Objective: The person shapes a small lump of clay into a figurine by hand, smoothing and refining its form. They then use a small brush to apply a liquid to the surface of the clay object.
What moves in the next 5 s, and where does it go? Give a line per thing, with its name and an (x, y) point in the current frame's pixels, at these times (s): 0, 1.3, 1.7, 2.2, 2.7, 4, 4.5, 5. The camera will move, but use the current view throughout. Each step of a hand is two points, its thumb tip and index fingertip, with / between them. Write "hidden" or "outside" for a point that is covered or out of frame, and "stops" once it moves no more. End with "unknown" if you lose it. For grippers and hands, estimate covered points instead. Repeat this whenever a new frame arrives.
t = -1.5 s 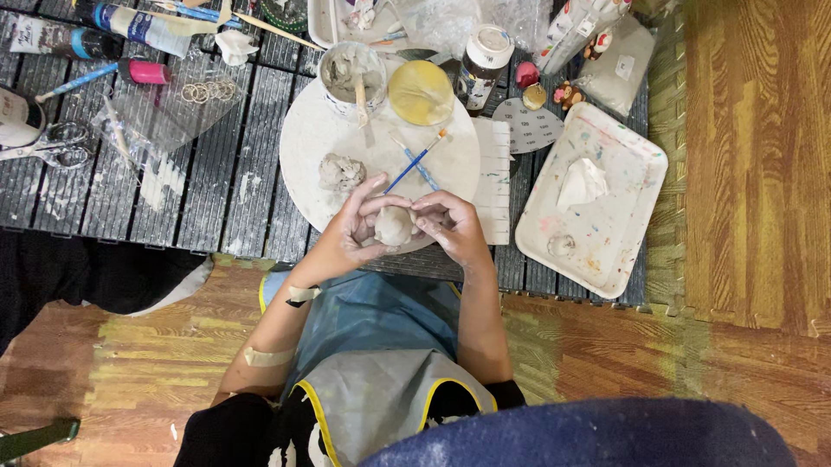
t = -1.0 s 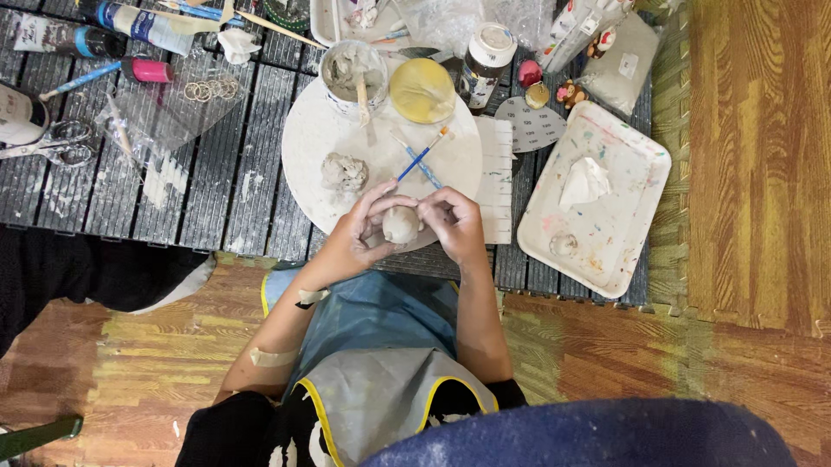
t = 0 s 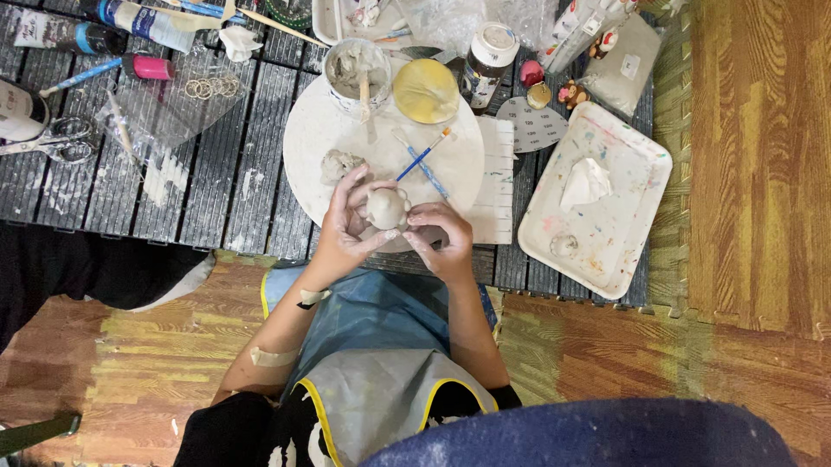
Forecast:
small grey clay figurine: (386, 209) (395, 221) (395, 222) (387, 217) (383, 212) (385, 213) (375, 210) (355, 212)
left hand: (394, 237)/(364, 166) (393, 246)/(391, 176) (388, 246)/(391, 176) (393, 243)/(349, 156) (388, 233)/(342, 161) (391, 237)/(350, 168) (360, 231)/(383, 169) (354, 246)/(333, 192)
right hand: (406, 234)/(415, 223) (414, 235)/(418, 227) (408, 241)/(416, 229) (419, 228)/(428, 205) (412, 226)/(419, 200) (403, 229)/(414, 212) (432, 209)/(429, 198) (368, 236)/(357, 182)

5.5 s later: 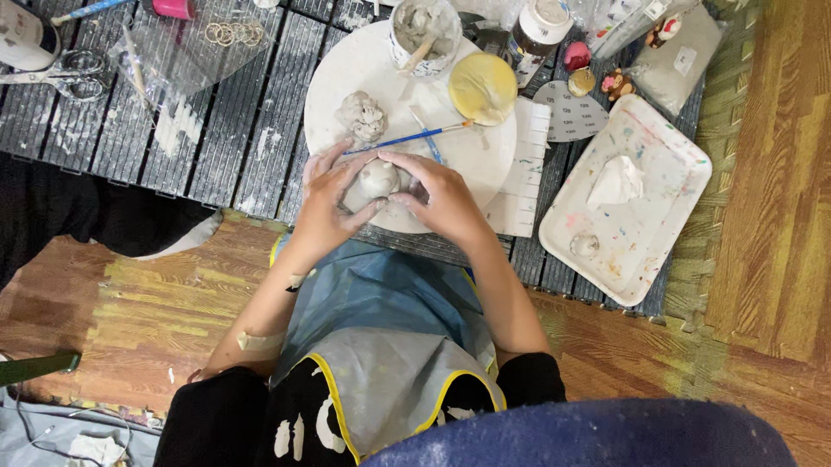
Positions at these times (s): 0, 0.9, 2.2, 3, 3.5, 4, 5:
small grey clay figurine: (379, 180) (372, 180) (401, 187) stops
left hand: (384, 206)/(376, 153) (374, 212)/(380, 157) (407, 209)/(400, 162) (400, 199)/(393, 155) (412, 208)/(397, 153) (411, 215)/(400, 161) (403, 212)/(401, 157)
right hand: (393, 200)/(383, 150) (416, 170)/(418, 124) (419, 203)/(419, 190) (427, 193)/(427, 169) (424, 198)/(432, 188) (421, 201)/(432, 189) (424, 200)/(437, 175)

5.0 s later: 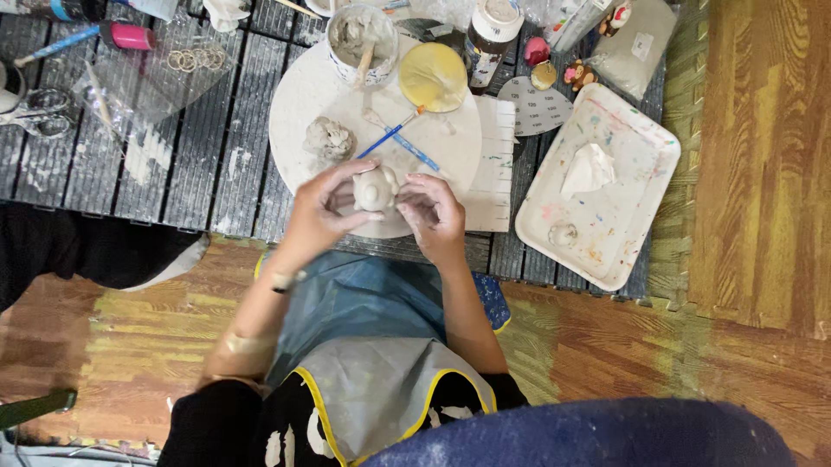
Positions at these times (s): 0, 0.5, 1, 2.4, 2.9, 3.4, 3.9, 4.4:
left hand: (380, 218)/(373, 164) (363, 221)/(377, 147) (368, 212)/(363, 150) (373, 215)/(366, 140) (363, 217)/(356, 143) (377, 208)/(362, 155) (376, 220)/(384, 167) (395, 223)/(381, 167)
right hand: (401, 204)/(412, 179) (423, 191)/(423, 164) (410, 195)/(399, 171) (417, 201)/(413, 181) (427, 193)/(424, 176) (420, 198)/(420, 180) (430, 194)/(429, 173) (426, 197)/(399, 155)

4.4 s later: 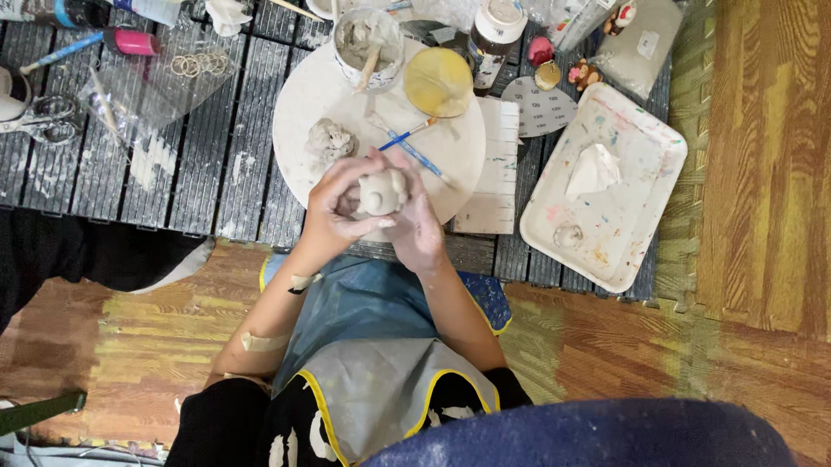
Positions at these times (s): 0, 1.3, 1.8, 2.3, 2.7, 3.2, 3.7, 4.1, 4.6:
left hand: (394, 223)/(379, 167) (397, 227)/(387, 177) (402, 227)/(394, 173) (401, 226)/(391, 172) (406, 223)/(388, 172) (404, 224)/(388, 174) (401, 228)/(388, 176) (397, 235)/(389, 182) (398, 236)/(394, 184)
right hand: (424, 196)/(397, 154) (416, 201)/(395, 169) (421, 199)/(411, 156) (425, 208)/(411, 160) (419, 198)/(403, 157) (415, 209)/(400, 166) (425, 196)/(403, 173) (413, 208)/(407, 172) (416, 214)/(414, 169)

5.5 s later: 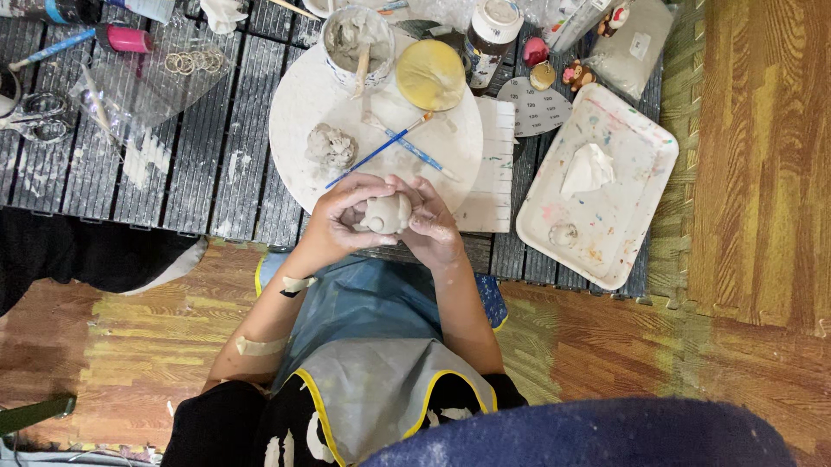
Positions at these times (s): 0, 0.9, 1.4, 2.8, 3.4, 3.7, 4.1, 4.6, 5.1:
small grey clay figurine: (387, 213) (371, 202) (374, 201) (364, 190) (369, 193) (372, 195) (376, 195) stops
left hand: (393, 244)/(392, 192) (375, 234)/(378, 182) (385, 236)/(381, 177) (375, 217)/(369, 166) (382, 224)/(370, 168) (389, 225)/(374, 170) (392, 225)/(378, 172) stops
right hand: (412, 222)/(413, 174) (410, 209)/(408, 187) (391, 226)/(397, 209) (377, 222)/(387, 201) (388, 220)/(400, 195) (397, 215)/(398, 193) (401, 214)/(402, 197) (402, 214)/(400, 199) (406, 214)/(409, 197)

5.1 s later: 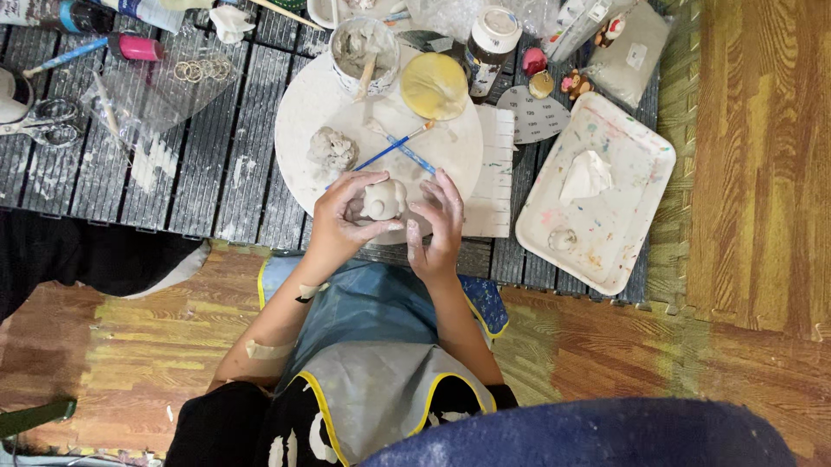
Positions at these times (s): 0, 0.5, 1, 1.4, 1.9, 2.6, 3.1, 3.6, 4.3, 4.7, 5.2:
left hand: (400, 226)/(384, 177) (395, 240)/(390, 189) (395, 245)/(392, 191) (396, 241)/(390, 190) (400, 234)/(382, 187) (399, 221)/(378, 179) (384, 226)/(393, 177) (394, 229)/(374, 164) (388, 230)/(368, 161) (382, 228)/(370, 161) (392, 217)/(380, 174)
right hand: (409, 219)/(413, 202) (413, 216)/(405, 199) (411, 216)/(404, 203) (410, 218)/(405, 201) (403, 210)/(402, 197) (418, 220)/(409, 199) (428, 222)/(446, 186) (406, 220)/(411, 196) (414, 235)/(427, 217) (397, 234)/(395, 219) (431, 216)/(438, 197)

